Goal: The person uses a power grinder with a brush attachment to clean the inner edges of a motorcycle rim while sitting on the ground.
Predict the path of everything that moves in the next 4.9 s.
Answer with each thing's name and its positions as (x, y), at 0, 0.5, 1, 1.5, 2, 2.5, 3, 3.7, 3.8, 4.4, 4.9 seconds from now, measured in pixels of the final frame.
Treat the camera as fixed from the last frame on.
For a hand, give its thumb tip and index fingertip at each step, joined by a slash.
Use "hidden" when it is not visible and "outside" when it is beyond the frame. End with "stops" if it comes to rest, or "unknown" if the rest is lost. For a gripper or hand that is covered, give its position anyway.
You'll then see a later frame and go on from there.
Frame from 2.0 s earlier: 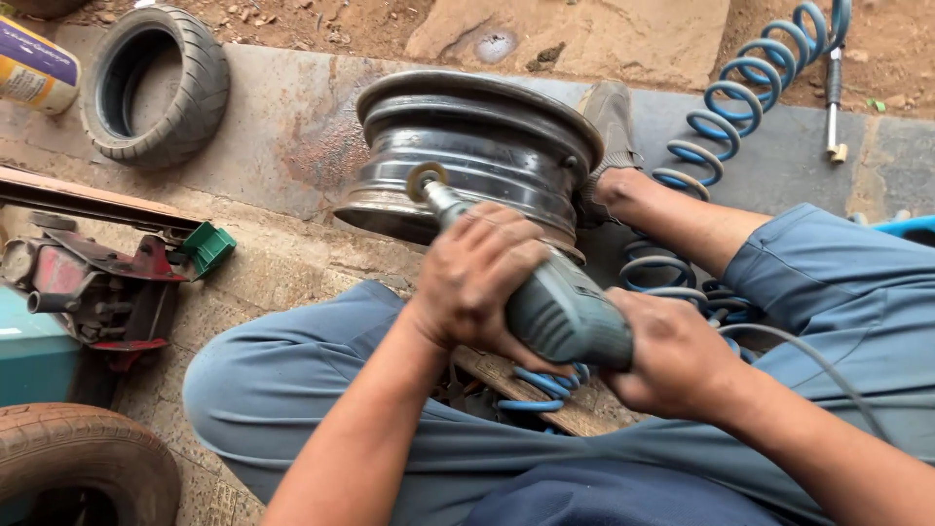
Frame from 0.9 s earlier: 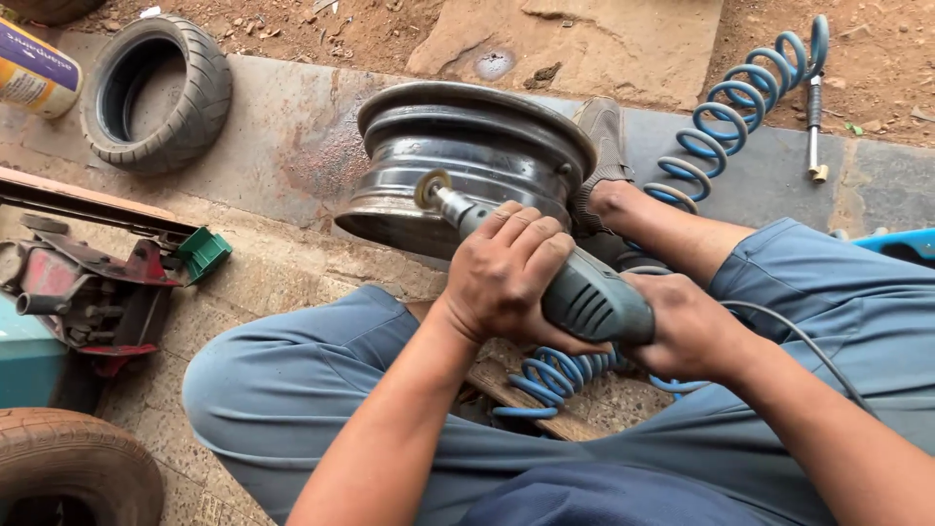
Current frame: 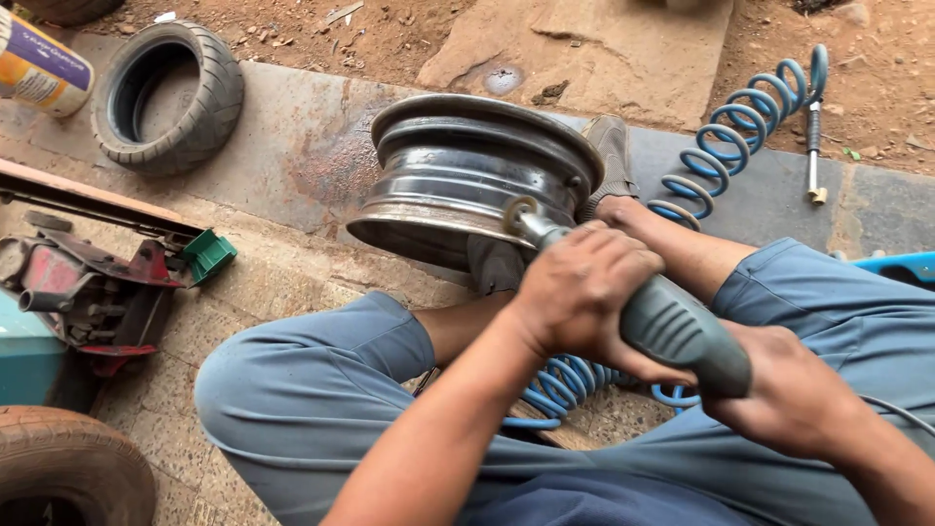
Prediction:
grey-green power drill with wire brush: (646, 304) (612, 300) (561, 299) (631, 336) (791, 214) (807, 232) (675, 306) (564, 322) (555, 310) (518, 300) (508, 309)
black metal wheel rim: (476, 183) (476, 183) (476, 183) (476, 183) (491, 193) (485, 195) (481, 158) stops
left hand: (684, 379)/(652, 267) (652, 378)/(622, 258) (591, 367)/(567, 255) (661, 418)/(653, 290) (449, 216)/(417, 217) (437, 213)/(435, 201) (539, 246)/(589, 260) (509, 246)/(552, 244) (496, 230)/(542, 232) (479, 221)/(527, 232) (468, 227)/(511, 240)
right hand: (707, 398)/(696, 361) (674, 397)/(662, 354) (626, 395)/(609, 347) (681, 425)/(680, 359) (786, 361)/(810, 332) (804, 388)/(828, 357) (730, 428)/(747, 380) (650, 408)/(648, 337) (633, 399)/(638, 327) (552, 388)/(583, 341) (586, 385)/(575, 340)

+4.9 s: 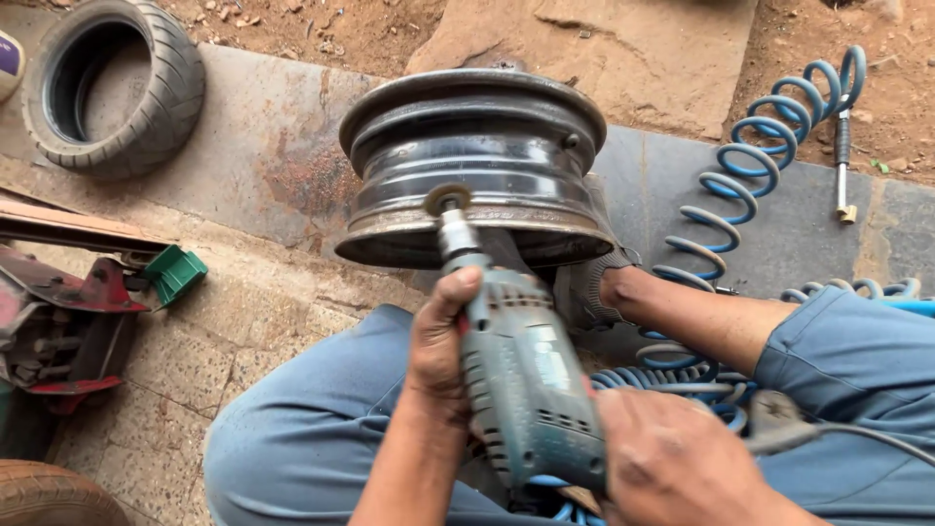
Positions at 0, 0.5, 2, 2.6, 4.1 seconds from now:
grey-green power drill with wire brush: (519, 362) (512, 356) (556, 339) (548, 340) (512, 328)
left hand: (471, 274)/(520, 281) (465, 261)/(503, 271) (508, 250)/(528, 254) (500, 250)/(519, 254) (466, 241)/(495, 248)
right hand: (607, 445)/(594, 391) (580, 463)/(584, 377) (654, 464)/(646, 394) (641, 449)/(627, 386) (618, 424)/(593, 357)

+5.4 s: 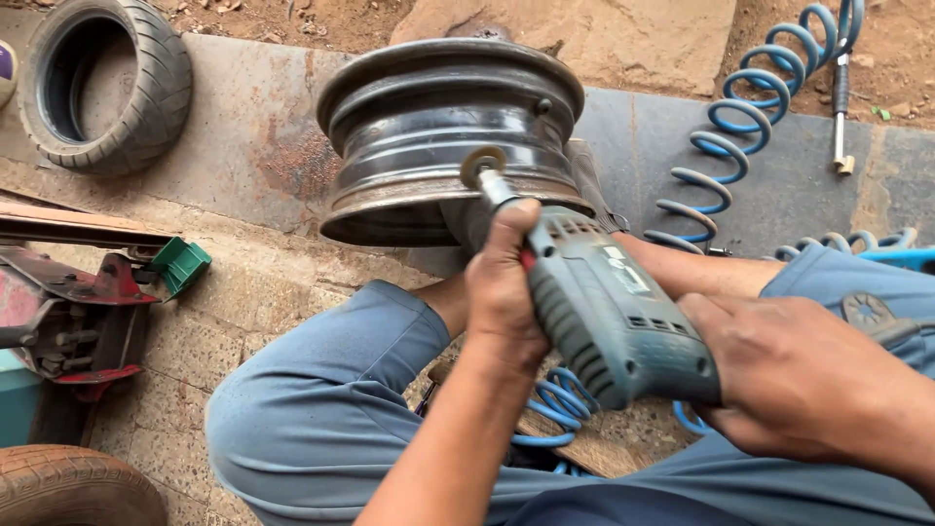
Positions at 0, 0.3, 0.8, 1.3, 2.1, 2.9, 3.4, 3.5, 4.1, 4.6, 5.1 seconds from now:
grey-green power drill with wire brush: (592, 297) (511, 297) (560, 330) (515, 330) (560, 332) (601, 309) (650, 311) (659, 304) (534, 322) (639, 302) (566, 311)
left hand: (520, 204)/(546, 216) (441, 216)/(472, 222) (515, 258)/(536, 252) (462, 266)/(492, 261) (510, 257)/(527, 255) (558, 231)/(568, 235) (552, 236)/(588, 229) (554, 241)/(595, 234) (458, 265)/(500, 264) (579, 223)/(618, 231) (517, 221)/(544, 230)
right hand: (702, 401)/(686, 328) (634, 378)/(606, 331) (644, 411)/(632, 363) (604, 404)/(585, 346) (635, 417)/(626, 360) (676, 402)/(673, 340) (748, 371)/(706, 300) (736, 363)/(696, 295) (707, 347)/(670, 299) (667, 357)/(637, 322) (634, 381)/(615, 341)

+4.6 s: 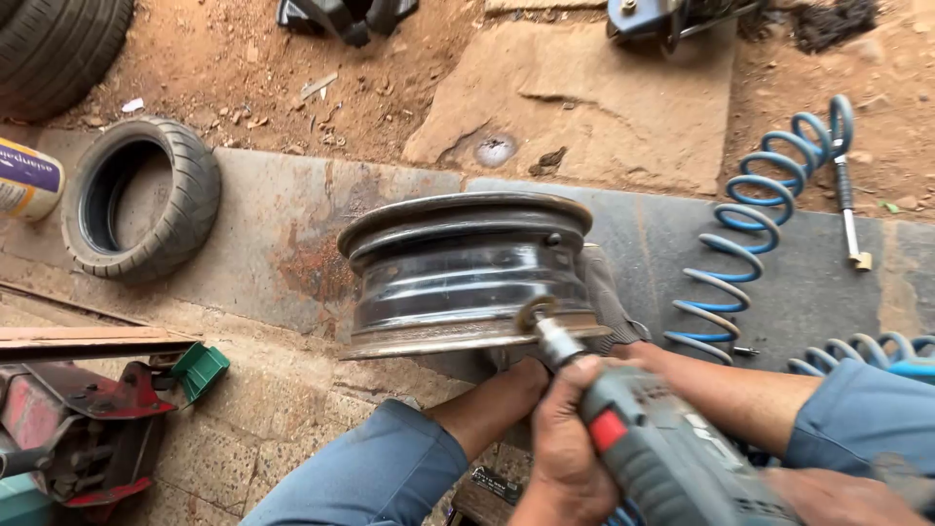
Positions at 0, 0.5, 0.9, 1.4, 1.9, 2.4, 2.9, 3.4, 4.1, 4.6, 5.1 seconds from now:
grey-green power drill with wire brush: (660, 438) (582, 448) (549, 443) (566, 443) (574, 439) (591, 437) (598, 433) (572, 434) (517, 425) (612, 417) (492, 418)
left hand: (589, 362)/(630, 368) (525, 363)/(553, 366) (498, 358)/(524, 363) (517, 349)/(544, 355) (519, 345)/(543, 353) (532, 347)/(554, 352) (544, 341)/(569, 346) (510, 342)/(534, 343) (453, 340)/(477, 343) (530, 327)/(549, 333) (425, 340)/(447, 345)
right hand: (697, 496)/(661, 450) (663, 524)/(638, 472) (637, 501)/(617, 465) (640, 517)/(621, 455) outside/(620, 452) outside/(639, 466) outside/(646, 464) outside/(617, 447) outside/(588, 459) (721, 525)/(663, 434) (624, 502)/(580, 453)

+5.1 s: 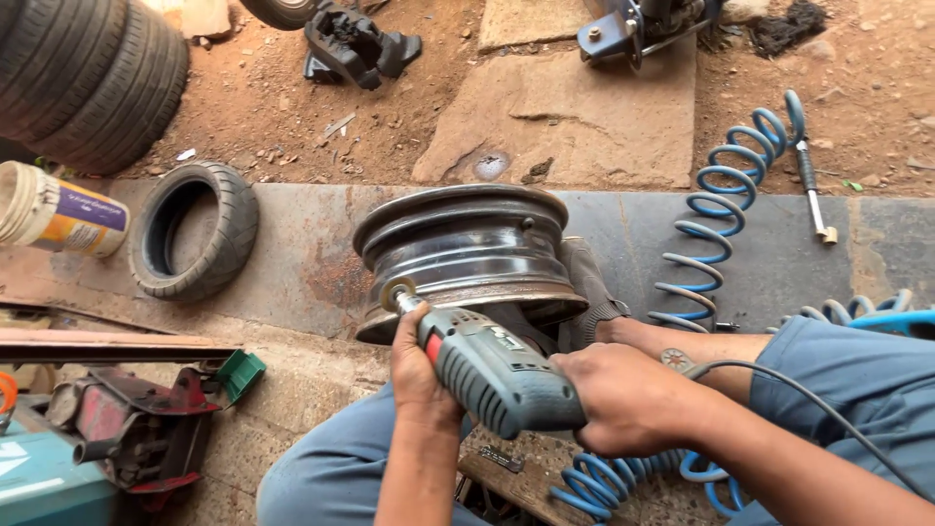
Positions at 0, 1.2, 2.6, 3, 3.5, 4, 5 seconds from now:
grey-green power drill with wire brush: (482, 365) (486, 369) (591, 362) (571, 364) (596, 369) (625, 376) (571, 370)
left hand: (426, 304)/(445, 310) (425, 302)/(441, 306) (541, 287)/(553, 299) (518, 288)/(534, 301) (546, 293)/(562, 303) (566, 291)/(583, 301) (518, 298)/(537, 305)
right hand: (591, 426)/(556, 393) (600, 437)/(559, 390) (646, 455)/(623, 399) (639, 445)/(613, 396) (652, 460)/(629, 396) (684, 460)/(658, 407) (652, 452)/(626, 393)

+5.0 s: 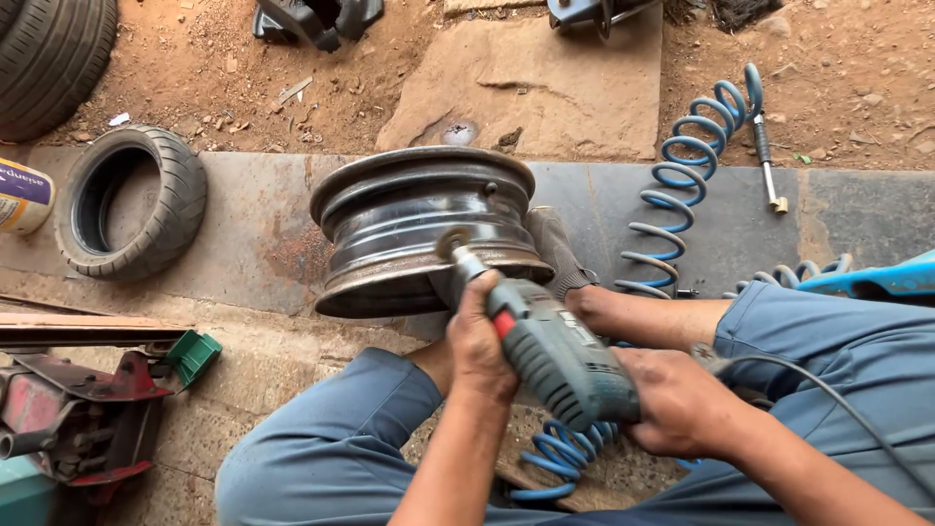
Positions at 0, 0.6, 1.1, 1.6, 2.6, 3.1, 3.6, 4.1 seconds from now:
grey-green power drill with wire brush: (544, 348) (519, 351) (536, 470) (552, 521) (480, 343) (603, 244) (794, 77) (708, 84)
black metal wheel rim: (428, 232) (428, 232) (428, 232) (428, 232) (428, 232) (428, 232) (395, 231) (388, 221)
left hand: (490, 276)/(509, 284) (461, 290)/(480, 291) (449, 397)/(497, 374) (460, 442)/(516, 397) (395, 254)/(444, 230) (485, 98)/(544, 106) (396, 201)/(408, 223) (399, 225)/(409, 232)
right hand: (623, 425)/(597, 369) (606, 424)/(580, 372) outside unknown

